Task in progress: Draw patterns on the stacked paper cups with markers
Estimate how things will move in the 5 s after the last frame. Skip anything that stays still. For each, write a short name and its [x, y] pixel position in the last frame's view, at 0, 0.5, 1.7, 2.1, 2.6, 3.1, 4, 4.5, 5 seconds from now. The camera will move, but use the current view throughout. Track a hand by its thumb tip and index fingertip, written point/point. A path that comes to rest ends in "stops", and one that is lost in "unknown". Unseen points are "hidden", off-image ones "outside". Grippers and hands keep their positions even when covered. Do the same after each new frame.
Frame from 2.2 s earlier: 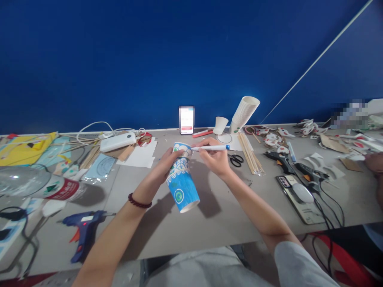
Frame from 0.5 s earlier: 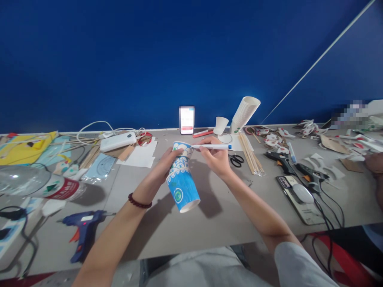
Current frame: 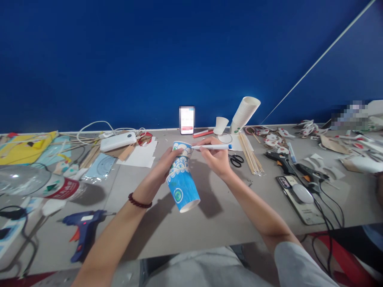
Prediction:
left hand: [184, 148]/[184, 147] [184, 148]/[186, 147] [184, 149]/[186, 149] [185, 149]/[190, 150] [184, 148]/[189, 150] [183, 148]/[189, 152] [184, 149]/[190, 153] [183, 148]/[190, 155] [184, 151]/[193, 155]

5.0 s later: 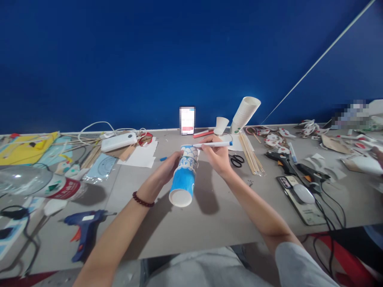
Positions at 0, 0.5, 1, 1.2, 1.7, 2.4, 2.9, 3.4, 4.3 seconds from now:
blue and white stacked paper cups: [186, 175] [183, 181] [179, 179] stops
left hand: [185, 151]/[194, 155] [195, 158]/[196, 159] [192, 154]/[193, 158] stops

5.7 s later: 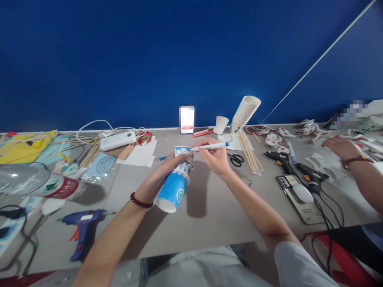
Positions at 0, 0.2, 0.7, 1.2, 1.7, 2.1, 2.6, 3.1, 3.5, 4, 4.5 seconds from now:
left hand: [191, 154]/[190, 153] [192, 154]/[190, 155] [191, 153]/[191, 153] [191, 154]/[191, 154] [191, 154]/[191, 154] [191, 154]/[191, 155] [190, 153]/[192, 153] [190, 153]/[192, 153] [191, 152]/[193, 154] [193, 155]/[197, 161] [192, 154]/[193, 152]

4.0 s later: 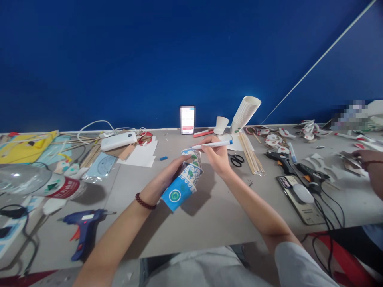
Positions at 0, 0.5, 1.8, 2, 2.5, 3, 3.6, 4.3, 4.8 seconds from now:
left hand: [193, 156]/[198, 161] [193, 154]/[194, 153] [194, 154]/[194, 152] [195, 154]/[194, 152] [193, 154]/[193, 153] [195, 154]/[194, 153] [193, 153]/[194, 155] [194, 154]/[198, 159] [193, 153]/[195, 157]

